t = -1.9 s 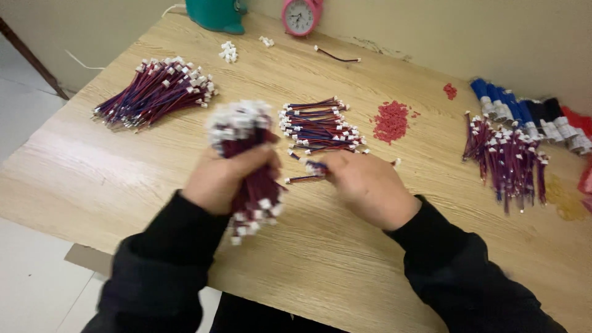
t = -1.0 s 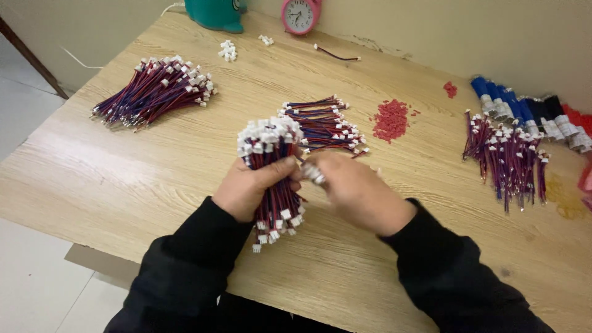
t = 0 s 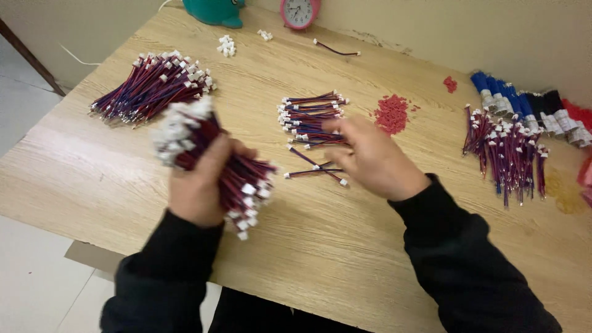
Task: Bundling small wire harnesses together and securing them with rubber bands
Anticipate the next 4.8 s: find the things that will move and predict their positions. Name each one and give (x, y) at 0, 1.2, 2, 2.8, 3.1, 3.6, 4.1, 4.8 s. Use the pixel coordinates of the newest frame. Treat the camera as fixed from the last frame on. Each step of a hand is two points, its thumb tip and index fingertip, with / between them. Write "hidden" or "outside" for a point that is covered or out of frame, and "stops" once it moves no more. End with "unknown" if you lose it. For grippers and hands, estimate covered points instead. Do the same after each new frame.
large bundle of red and blue wire harnesses: (216, 165) (213, 168) (238, 174) (277, 177) (261, 178) (230, 165) stops
small bunch of wire harnesses: (316, 169) (309, 160) (314, 153) (291, 140) hidden hidden hidden hidden
left hand: (226, 141)/(232, 147) (227, 144)/(223, 134) (266, 151)/(262, 142) (309, 163)/(298, 146) (284, 163)/(278, 151) (248, 144)/(242, 135) stops
right hand: (325, 154)/(323, 129) (312, 169)/(321, 168) (324, 164)/(312, 147) (297, 142)/(284, 127) (288, 150)/(275, 126) (323, 150)/(322, 126) (325, 129)/(327, 128) (330, 152)/(334, 143)

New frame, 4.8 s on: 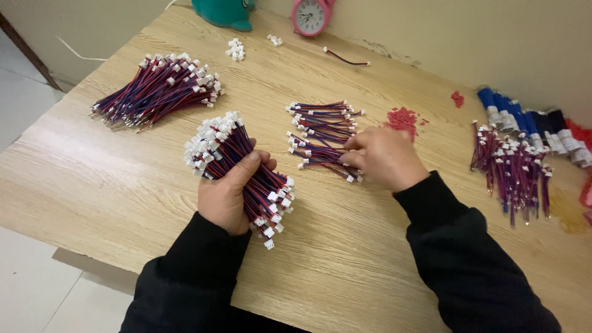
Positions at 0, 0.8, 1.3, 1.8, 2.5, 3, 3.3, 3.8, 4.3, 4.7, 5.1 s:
large bundle of red and blue wire harnesses: (242, 176) (251, 177) (277, 174) (281, 162) (286, 172) (311, 175) (326, 169) (289, 177) (294, 204) (237, 191) (229, 188)
small bunch of wire harnesses: (326, 154) (344, 122) (401, 125) (430, 109) (373, 153) (407, 144) (370, 140) hidden hidden hidden hidden
single red and blue wire harness: hidden hidden hidden hidden hidden hidden hidden hidden (308, 165) (356, 128) (335, 165)
left hand: (261, 154)/(255, 143) (275, 158)/(266, 145) (302, 155)/(291, 142) (308, 142)/(296, 128) (326, 160)/(313, 148) (342, 167)/(334, 153) (365, 165)/(350, 143) (314, 163)/(304, 146) (317, 205)/(312, 176) (241, 172)/(237, 152) (229, 163)/(228, 145)
right hand: (338, 162)/(342, 153) (346, 134)/(347, 125) (370, 118)/(362, 128) (397, 99)/(383, 101) (342, 149)/(350, 149) (368, 125)/(359, 119) (351, 133)/(340, 123) (353, 134)/(348, 128) (302, 172)/(301, 188) (344, 134)/(341, 120) (327, 151)/(315, 145)

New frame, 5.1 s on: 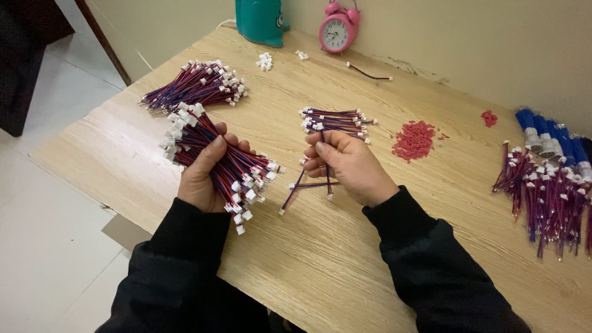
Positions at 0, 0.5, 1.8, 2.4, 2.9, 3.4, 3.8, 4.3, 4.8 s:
large bundle of red and blue wire harnesses: (219, 164) (219, 163) (223, 163) (225, 163) (226, 162) (223, 162) (227, 162) (244, 174) (283, 185)
small bunch of wire harnesses: (313, 184) (313, 184) (313, 184) (313, 184) (313, 184) (313, 175) (320, 175) (334, 153) (350, 167)
single red and blue wire harness: (326, 161) (326, 162) (332, 173) (353, 178) (341, 185) (321, 183) hidden hidden hidden
left hand: (221, 141)/(224, 127) (222, 141)/(226, 127) (227, 141)/(230, 126) (227, 141)/(231, 128) (227, 140)/(231, 127) (228, 141)/(231, 128) (231, 140)/(233, 126) (256, 158)/(260, 143) (307, 175)/(310, 163)
right hand: (318, 145)/(308, 140) (318, 144)/(310, 142) (314, 159)/(325, 159) (335, 156)/(341, 150) (364, 169)/(356, 167) (318, 200)/(334, 162) (321, 186)/(327, 179) (333, 162)/(334, 167) (350, 168)/(347, 170)

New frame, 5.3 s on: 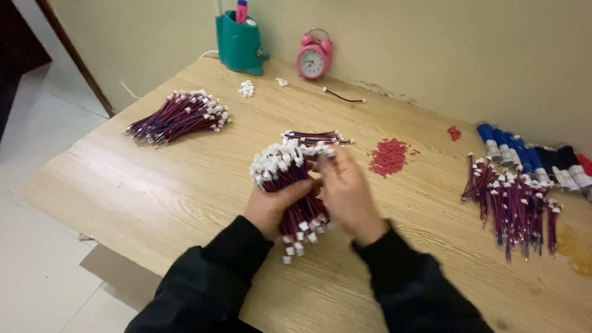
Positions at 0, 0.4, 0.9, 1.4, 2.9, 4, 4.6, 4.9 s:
large bundle of red and blue wire harnesses: (290, 194) (287, 193) (234, 180) (235, 181) (257, 191) (234, 183) (244, 188) (249, 192)
small bunch of wire harnesses: (314, 142) (314, 142) (311, 149) (316, 137) (272, 155) hidden hidden hidden
small bunch of wire harnesses: (313, 135) (313, 135) (313, 135) (313, 135) (313, 135) (318, 130) (324, 167) (306, 178)
left hand: (324, 187)/(319, 167) (323, 190)/(312, 166) (248, 160)/(248, 152) (250, 161)/(250, 153) (288, 176)/(279, 161) (251, 165)/(247, 153) (269, 180)/(270, 163) (272, 184)/(275, 165)
right hand: (321, 159)/(311, 159) (310, 168)/(314, 139) (310, 167)/(316, 150) (318, 152)/(325, 148) (270, 157)/(258, 135) (320, 141)/(325, 137) (323, 168)/(324, 166) (300, 181)/(297, 171)

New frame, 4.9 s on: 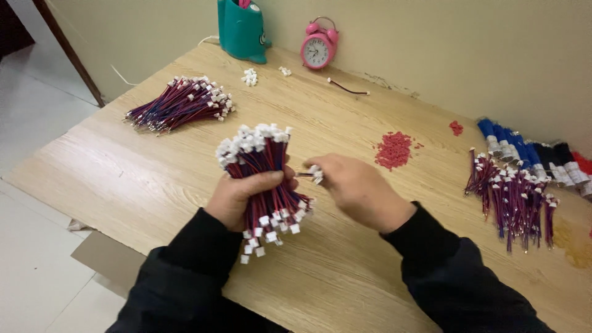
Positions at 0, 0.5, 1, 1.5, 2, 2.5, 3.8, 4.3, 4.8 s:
large bundle of red and blue wire harnesses: (263, 188) (239, 183) (267, 187) (294, 191) (304, 191) (329, 211) hidden hidden (353, 179)
small bunch of wire harnesses: (320, 174) (332, 170) (319, 180) (335, 144) (335, 156) hidden hidden hidden hidden
yellow rubber band: hidden hidden hidden hidden hidden hidden (574, 264) outside outside
yellow rubber band: hidden hidden hidden hidden hidden hidden (574, 264) outside outside
left hand: (287, 180)/(288, 160) (261, 173)/(264, 153) (292, 186)/(290, 169) (330, 184)/(319, 167) (339, 185)/(331, 163) (360, 204)/(358, 183) unknown
right hand: (314, 177)/(310, 166) (328, 178)/(333, 176) (316, 183)/(317, 180) (328, 140)/(318, 135) (329, 159)/(326, 134) (341, 127)/(320, 131) (568, 269)/(573, 264) outside outside

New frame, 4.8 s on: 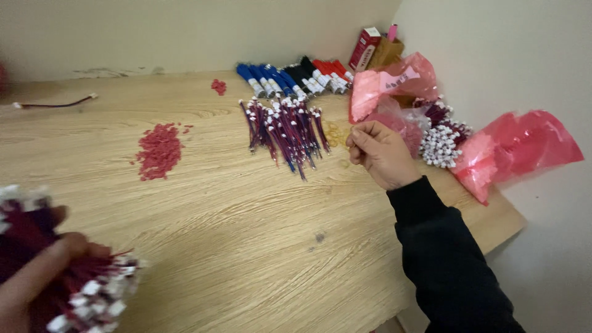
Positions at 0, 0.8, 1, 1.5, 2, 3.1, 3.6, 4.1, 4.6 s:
large bundle of red and blue wire harnesses: (51, 264) (87, 320) outside outside (94, 280) (48, 314) (91, 282) (27, 330) (62, 328)
yellow rubber band: (352, 141) (123, 253) (129, 259) (159, 229) (52, 262) (41, 306) (20, 309) outside hidden
yellow rubber band: (352, 141) hidden hidden hidden hidden hidden outside (192, 250) (140, 275)
left hand: (111, 304)/(97, 248) (124, 282)/(127, 269) (56, 306)/(65, 282) outside (95, 301)/(89, 249) (78, 279)/(70, 287) (111, 262)/(105, 274) (56, 300)/(70, 275) (78, 316)/(76, 283)
right hand: (354, 134)/(356, 134) (131, 249)/(123, 234) (152, 221)/(135, 204) (166, 208)/(121, 211) (92, 317)/(18, 236) (180, 324)/outside outside (193, 194)/(125, 206) (99, 245)/(59, 248)

